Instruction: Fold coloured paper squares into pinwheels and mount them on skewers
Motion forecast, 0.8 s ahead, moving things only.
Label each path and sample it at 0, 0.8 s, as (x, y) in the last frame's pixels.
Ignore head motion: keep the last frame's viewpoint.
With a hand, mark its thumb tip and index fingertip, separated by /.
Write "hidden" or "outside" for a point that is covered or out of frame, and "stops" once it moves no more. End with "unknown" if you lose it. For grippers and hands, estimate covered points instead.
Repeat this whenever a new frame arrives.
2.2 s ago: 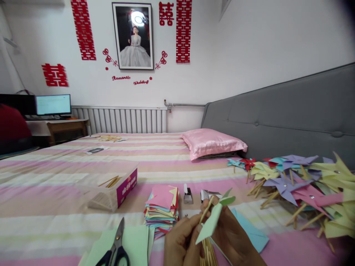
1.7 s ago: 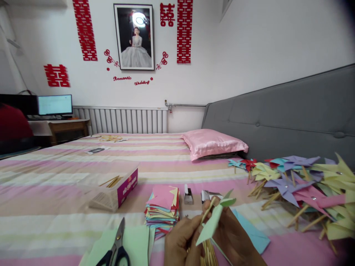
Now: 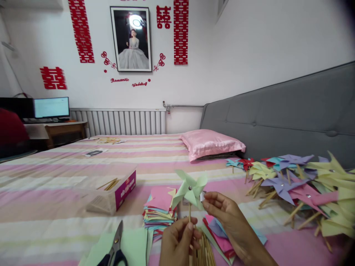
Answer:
light green paper pinwheel on a skewer: (190, 189) (198, 193)
left hand: (196, 221)/(199, 222) (200, 224)/(203, 230)
right hand: (204, 202)/(205, 197) (213, 192)/(214, 191)

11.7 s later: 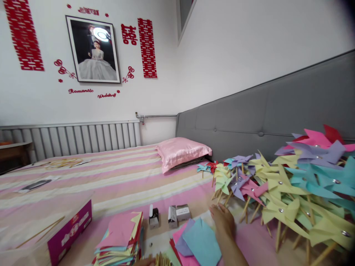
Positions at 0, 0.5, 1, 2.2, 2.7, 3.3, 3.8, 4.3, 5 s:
light blue paper square: (202, 241) (202, 241) (204, 248) (188, 255) (183, 253) (187, 246) (191, 230) (196, 210) (157, 237)
right hand: (213, 202)/(214, 200) (198, 206)/(199, 205) (204, 249)/(201, 222) (187, 254)/(184, 229) outside/(182, 240) (192, 248)/(187, 247) (195, 220)/(195, 227) (203, 202)/(201, 202) (170, 221)/(172, 224)

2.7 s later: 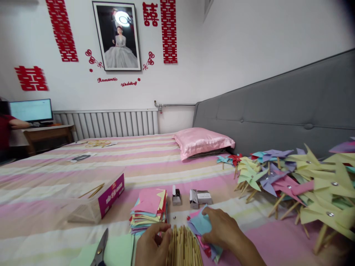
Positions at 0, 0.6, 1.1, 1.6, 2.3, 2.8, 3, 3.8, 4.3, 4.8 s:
light blue paper square: (204, 226) (208, 221) (212, 210) (220, 193) (186, 208) (181, 237) stops
left hand: (171, 226)/(171, 229) (172, 227)/(172, 230) (173, 227)/(172, 230) (173, 228)/(173, 230) (164, 216)/(185, 246) (167, 216)/(181, 220) (173, 223)/(180, 225) (176, 227)/(180, 239) (177, 228)/(184, 231) (178, 228)/(186, 230)
right hand: (207, 243)/(203, 216) (214, 224)/(209, 223) (218, 201)/(218, 208) (230, 186)/(227, 187) (202, 196)/(201, 198) (197, 227)/(195, 230) (199, 232)/(194, 232) (198, 245)/(195, 247) (193, 238)/(194, 235) (193, 234)/(194, 235)

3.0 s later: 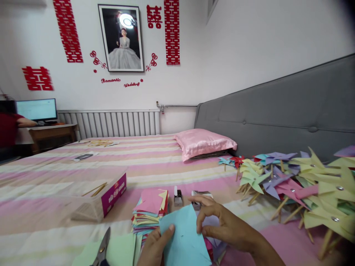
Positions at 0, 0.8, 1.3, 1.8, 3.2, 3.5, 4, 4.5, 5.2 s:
light blue paper square: (183, 236) (185, 240) (184, 239) (184, 238) (182, 234) (179, 231) (180, 233) (170, 227) (168, 227)
left hand: (176, 223)/(183, 225) (178, 227)/(182, 239) (180, 228)/(187, 231) (181, 228)/(188, 230) (185, 232)/(184, 231) (183, 226)/(181, 224) (184, 228)/(184, 225) (168, 220)/(165, 216) (169, 220)/(168, 220)
right hand: (201, 233)/(196, 232) (201, 245)/(197, 248) (196, 238)/(197, 236) (196, 234)/(196, 235) (191, 235)/(184, 216) (188, 230)/(181, 194) (188, 230)/(180, 200) (192, 221)/(182, 201) (183, 242)/(174, 242)

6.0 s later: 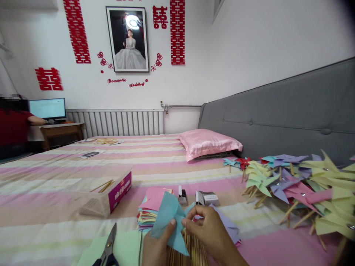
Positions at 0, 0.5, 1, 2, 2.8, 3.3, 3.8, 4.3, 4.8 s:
light blue paper square: (173, 222) (174, 223) (174, 223) (174, 223) (188, 234) (190, 240) (187, 236) stops
left hand: (175, 220)/(174, 225) (178, 219)/(177, 224) (178, 220)/(175, 225) (176, 218)/(174, 213) (184, 224)/(190, 231) (192, 239)/(193, 241) (185, 229)/(187, 235) (185, 229)/(187, 230) (183, 227)/(185, 232)
right hand: (183, 220)/(186, 224) (184, 221)/(187, 226) (182, 220)/(186, 224) (180, 218)/(189, 199) (192, 225)/(190, 203) (194, 240)/(188, 209) (192, 235)/(188, 205) (191, 222)/(190, 206) (192, 206)/(190, 202)

